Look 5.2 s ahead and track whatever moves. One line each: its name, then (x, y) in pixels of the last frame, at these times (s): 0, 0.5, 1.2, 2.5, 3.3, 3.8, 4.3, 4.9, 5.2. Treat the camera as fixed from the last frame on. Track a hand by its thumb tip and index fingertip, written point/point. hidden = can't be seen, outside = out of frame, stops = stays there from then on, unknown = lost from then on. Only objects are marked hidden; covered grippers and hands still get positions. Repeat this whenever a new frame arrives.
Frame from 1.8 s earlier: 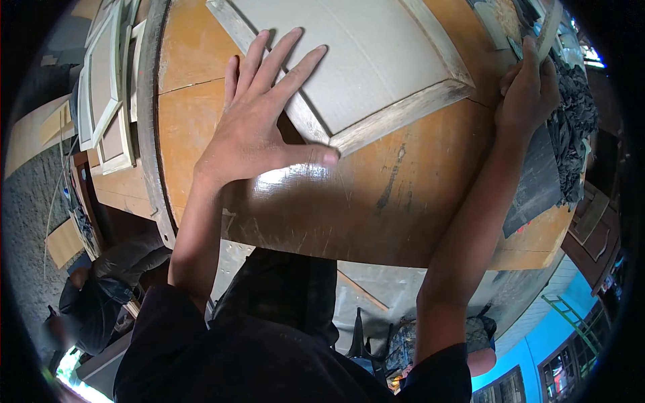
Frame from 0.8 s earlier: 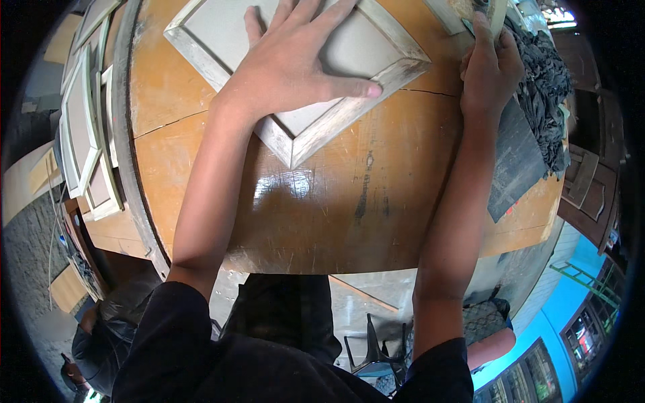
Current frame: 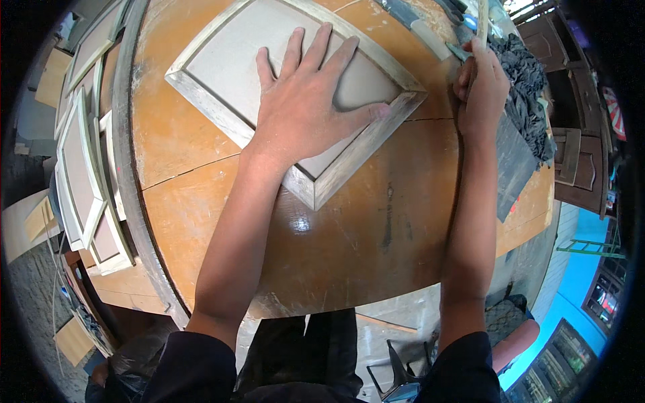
wooden picture frame with grey backing: (285, 84) (277, 81) (245, 67) (249, 58) (267, 42) (253, 43) (240, 44) (244, 41) (252, 34)
wooden sanding stick: (481, 42) (478, 41) (437, 36) (353, 48) (368, 62) (329, 52) (317, 51) (338, 44) (344, 47)
right hand: (478, 43)/(462, 52) (474, 47)/(460, 59) (428, 44)/(422, 38) (386, 55)/(383, 42) (400, 33)/(406, 32) (357, 48)/(364, 44) (334, 73)/(319, 43) (358, 44)/(331, 29) (355, 42)/(329, 29)

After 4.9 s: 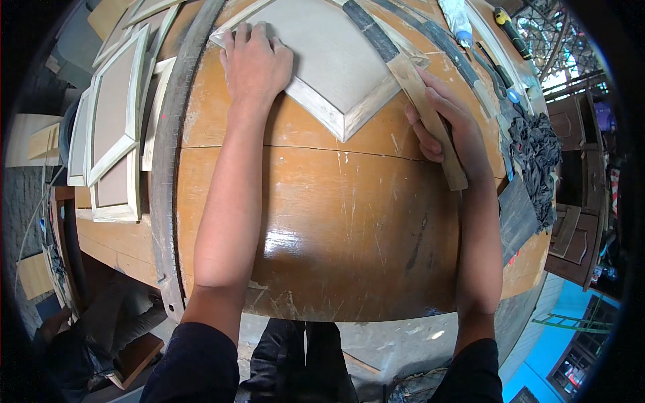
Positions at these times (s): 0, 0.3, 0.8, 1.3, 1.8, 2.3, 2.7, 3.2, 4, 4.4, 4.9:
wooden picture frame with grey backing: (324, 51) (336, 48) (342, 48) (315, 38) (312, 38) (321, 48) (302, 43) (314, 42) (319, 7) (323, 6) (325, 10)
wooden sanding stick: (413, 86) (415, 90) (412, 90) (394, 88) (396, 87) (398, 91) (398, 90) (393, 88) (392, 85) (412, 80) (379, 95)
left hand: (276, 40)/(264, 22) (301, 34)/(276, 9) (351, 121)/(347, 43) (318, 129)/(336, 53) (304, 134)/(331, 63) (284, 68)/(272, 25) (256, 59)/(236, 22) (272, 50)/(256, 19) (326, 72)/(324, 51) (326, 73)/(324, 54) (322, 81)/(322, 61)
right hand: (431, 92)/(408, 71) (429, 89)/(406, 71) (421, 84)/(403, 66) (408, 99)/(395, 77) (410, 99)/(397, 77) (410, 103)/(395, 80) (412, 102)/(396, 80) (404, 106)/(393, 81) (401, 118)/(398, 85) (415, 116)/(410, 85) (397, 127)/(393, 92)

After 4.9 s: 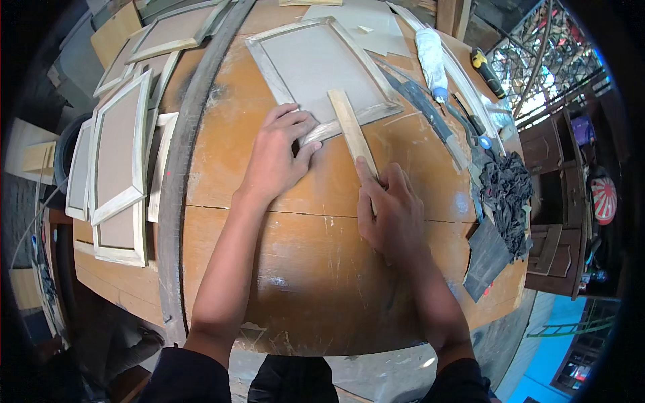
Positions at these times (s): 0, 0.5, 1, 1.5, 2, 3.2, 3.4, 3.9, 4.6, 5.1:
wooden picture frame with grey backing: (319, 76) (334, 79) (337, 81) (337, 80) (340, 82) (342, 106) (339, 92) (331, 90) (338, 84) (336, 84)
wooden sanding stick: (364, 159) (385, 154) (385, 165) (380, 164) (388, 165) (381, 167) (402, 163) (376, 169) (391, 166) (390, 167)
left hand: (314, 145)/(314, 126) (324, 154)/(325, 131) (329, 154)/(331, 131) stops
right hand: (379, 187)/(376, 156) (384, 178)/(388, 147) (384, 180)/(389, 149) (379, 182)/(381, 152) (388, 177)/(391, 149) (387, 175)/(385, 153) (392, 173)/(395, 147) (384, 176)/(387, 148) (391, 177)/(393, 147) (387, 180)/(386, 152)

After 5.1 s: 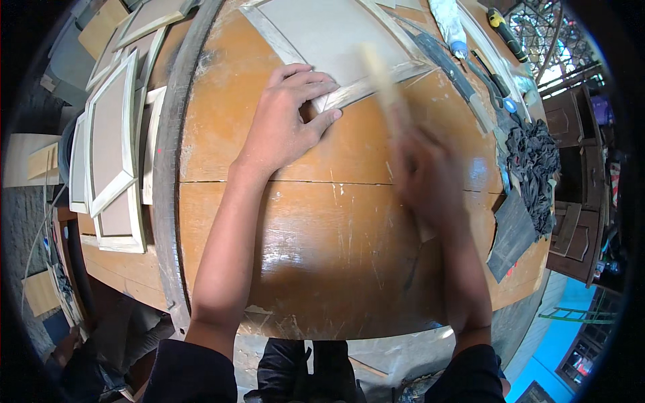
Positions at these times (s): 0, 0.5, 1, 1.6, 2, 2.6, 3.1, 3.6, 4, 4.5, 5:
wooden picture frame with grey backing: (332, 36) (325, 37) (335, 35) (329, 37) (332, 39) (339, 37) (340, 35) (331, 44) (320, 52) (339, 68) (306, 178)
wooden sanding stick: (401, 127) (414, 118) (405, 124) (421, 118) (386, 131) (420, 122) (404, 123) (463, 98) (459, 97) (453, 156) (401, 360)
left hand: (331, 114)/(332, 89) (330, 113)/(329, 89) (331, 113)/(333, 89) (335, 115)/(334, 91) (334, 114)/(334, 89) (329, 114)/(331, 88) (343, 111)/(341, 80) (316, 103)/(315, 86) (351, 105)/(338, 82) (367, 140)/(370, 120) (374, 238)/(376, 217)
right hand: (399, 142)/(396, 109) (405, 138)/(403, 111) (399, 143)/(398, 114) (412, 138)/(411, 112) (392, 145)/(388, 125) (409, 137)/(410, 115) (396, 139)/(393, 112) (458, 105)/(471, 83) (453, 101)/(467, 82) (455, 151)/(456, 132) (410, 367)/(402, 346)

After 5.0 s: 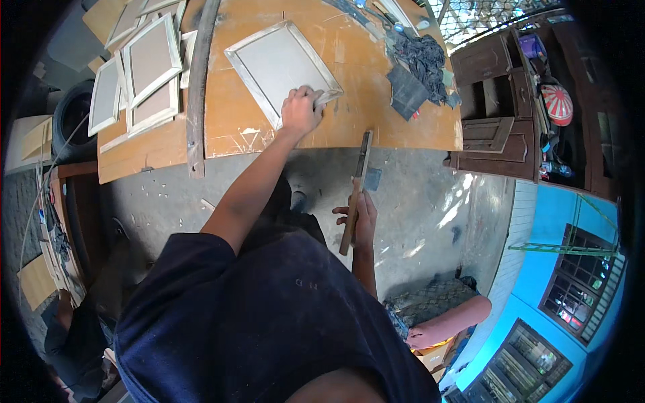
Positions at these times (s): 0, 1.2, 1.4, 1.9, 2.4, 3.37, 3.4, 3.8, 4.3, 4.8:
wooden picture frame with grey backing: (281, 73) (289, 99) stops
wooden sanding stick: (357, 189) (336, 170) (327, 182) (331, 181) (341, 160) (327, 184) (334, 173) (338, 170) (335, 168) (326, 188)
left hand: (322, 105)/(322, 92) (337, 125)/(340, 100) stops
right hand: (364, 190)/(356, 181) (333, 170)/(323, 181) (326, 178)/(317, 190) (328, 176)/(318, 191) (335, 166)/(325, 180) (326, 181)/(314, 196) (332, 171)/(320, 188) (330, 172)/(320, 188) (328, 171)/(317, 187) (321, 185)/(308, 203)

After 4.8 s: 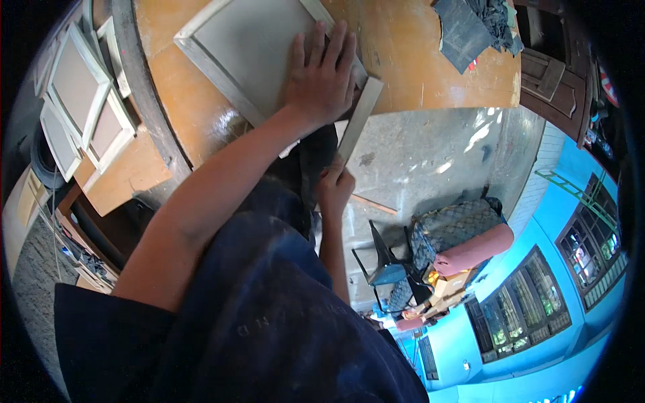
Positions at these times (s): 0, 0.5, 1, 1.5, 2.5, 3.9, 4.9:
wooden sanding stick: (346, 149) (365, 116) (352, 135) (345, 150) (343, 146) (351, 128) (355, 108)
right hand: (340, 150)/(326, 168) (355, 125)/(337, 146) (344, 139)/(329, 155) (340, 147)/(325, 165) (337, 144)/(326, 156) (340, 138)/(327, 155) (345, 119)/(331, 141)

